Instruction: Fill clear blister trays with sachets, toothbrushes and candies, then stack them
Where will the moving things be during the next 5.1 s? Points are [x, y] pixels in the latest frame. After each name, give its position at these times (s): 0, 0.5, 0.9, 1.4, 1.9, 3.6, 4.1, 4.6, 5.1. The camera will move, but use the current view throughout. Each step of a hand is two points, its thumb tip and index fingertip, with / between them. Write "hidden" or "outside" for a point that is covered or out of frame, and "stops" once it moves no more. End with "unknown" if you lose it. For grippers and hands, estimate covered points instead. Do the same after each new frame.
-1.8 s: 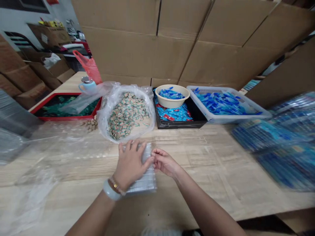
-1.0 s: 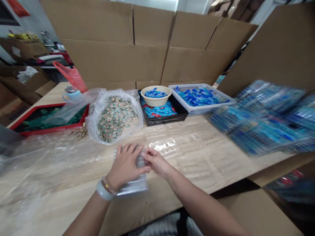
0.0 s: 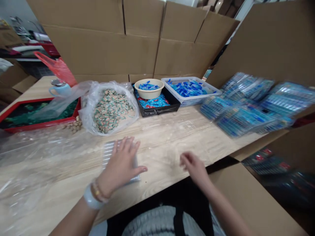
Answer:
left hand: [148, 167]/[143, 143] [167, 176]/[170, 176] [167, 163]/[167, 152] [140, 164]/[131, 144] [126, 176]/[117, 157] unknown
right hand: [179, 154]/[179, 156] [165, 131]/[168, 128] [197, 150]/[199, 144] [135, 153]/[137, 154] [149, 154]/[150, 158] [174, 169]/[169, 163] [207, 151]/[208, 144] [202, 146]/[203, 142] [200, 143]/[199, 137]

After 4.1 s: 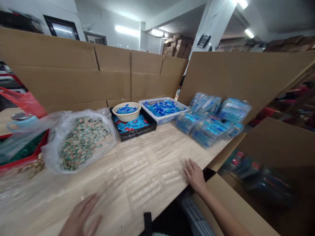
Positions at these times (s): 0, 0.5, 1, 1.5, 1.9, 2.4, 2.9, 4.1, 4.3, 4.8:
bunch of red and blue sachets: hidden hidden hidden hidden hidden hidden hidden [140, 130] [129, 134] [120, 156]
bunch of blue sachets: hidden hidden hidden hidden hidden [138, 119] hidden hidden hidden [136, 157]
right hand: [185, 169]/[186, 161] [180, 165]/[181, 159] [177, 162]/[177, 156] [145, 134]/[145, 132] [141, 131]/[138, 123] [139, 120]/[139, 121] [133, 120]/[133, 120] [160, 126]/[159, 125] [150, 133]/[148, 134] [128, 149]/[129, 151]

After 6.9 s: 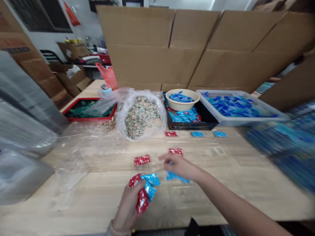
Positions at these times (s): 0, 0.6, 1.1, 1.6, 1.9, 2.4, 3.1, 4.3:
bunch of red and blue sachets: [145, 189] [199, 189] [215, 154] [205, 151] hidden hidden hidden hidden
bunch of blue sachets: [177, 177] [221, 221] [258, 201] [233, 159] [302, 193] outside [258, 172] hidden
red sachet: hidden hidden hidden [205, 150] [212, 149] [224, 149] [244, 148] [244, 148]
red sachet: hidden hidden hidden hidden [249, 145] [264, 149] [267, 150] hidden
left hand: [150, 180]/[151, 178] [201, 179]/[198, 176] [218, 149]/[217, 149] [206, 143]/[208, 142] [244, 138]/[245, 137] [248, 149]/[253, 150] [265, 174]/[259, 177] [218, 110]/[218, 110]
right hand: [161, 168]/[159, 166] [206, 189]/[202, 188] [243, 181]/[244, 184] [225, 149]/[227, 150] [293, 172]/[282, 175] outside [274, 182]/[263, 180] [222, 119]/[213, 109]

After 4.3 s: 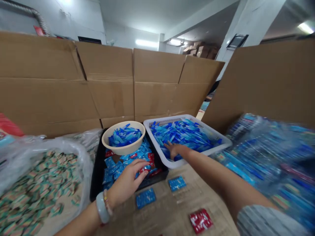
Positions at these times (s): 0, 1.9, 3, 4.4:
bunch of blue toothbrushes: hidden [210, 122] [204, 147] [195, 199]
blue toothbrush: hidden hidden [177, 131] [173, 188]
right hand: [172, 160]/[163, 145] [198, 130]/[201, 127] [196, 143]/[196, 141] [186, 193]/[186, 185]

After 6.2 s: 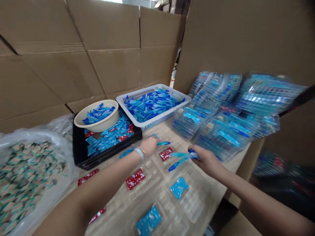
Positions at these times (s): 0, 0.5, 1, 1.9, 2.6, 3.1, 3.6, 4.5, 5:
bunch of blue toothbrushes: [185, 157] [222, 169] [213, 183] [160, 173] [218, 200] [224, 203] [227, 199] hidden hidden
blue toothbrush: hidden hidden hidden [138, 161] [132, 165] stops
blue toothbrush: hidden hidden hidden [150, 182] [154, 183] [147, 196] stops
blue toothbrush: hidden hidden hidden hidden hidden [215, 203] [206, 203] outside hidden
teal toothbrush with clear cap: hidden hidden hidden hidden hidden hidden hidden [128, 235] [98, 189]
left hand: [157, 144]/[157, 145] [141, 135]/[140, 134] [123, 128]/[121, 128] [136, 169]/[139, 159] [153, 230]/[156, 193] [163, 180]/[166, 176] [172, 174]/[173, 174] outside/[125, 220] [86, 199]/[95, 186]
right hand: [191, 157]/[188, 154] [208, 162]/[211, 161] [204, 176]/[207, 177] [153, 169]/[158, 167] [216, 182]/[212, 181] [225, 186]/[223, 189] [219, 194]/[224, 187] [135, 211]/[130, 208] [139, 132]/[142, 128]

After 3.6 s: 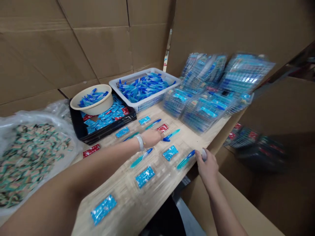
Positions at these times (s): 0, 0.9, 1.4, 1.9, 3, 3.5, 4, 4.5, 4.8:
blue toothbrush: [186, 159] [168, 176] hidden hidden hidden hidden hidden hidden hidden
teal toothbrush with clear cap: hidden [125, 169] [101, 155] [92, 155] [103, 153] [97, 159] [92, 160] hidden hidden
bunch of blue toothbrushes: hidden hidden hidden hidden [136, 84] [101, 141] [99, 153] [105, 130] [95, 146]
left hand: [160, 140]/[161, 141] [123, 183]/[123, 164] [92, 162]/[98, 154] [68, 157]/[75, 154] [96, 158]/[101, 157] [83, 167]/[85, 172] [84, 163]/[81, 172] [79, 103]/[83, 108] [82, 140]/[87, 142]
right hand: [195, 151]/[201, 148] [129, 156]/[126, 158] [132, 110]/[134, 107] [146, 100]/[143, 95] [134, 90]/[139, 87] [104, 148]/[103, 146] [108, 160]/[104, 158] [98, 130]/[98, 129] [88, 148]/[92, 148]

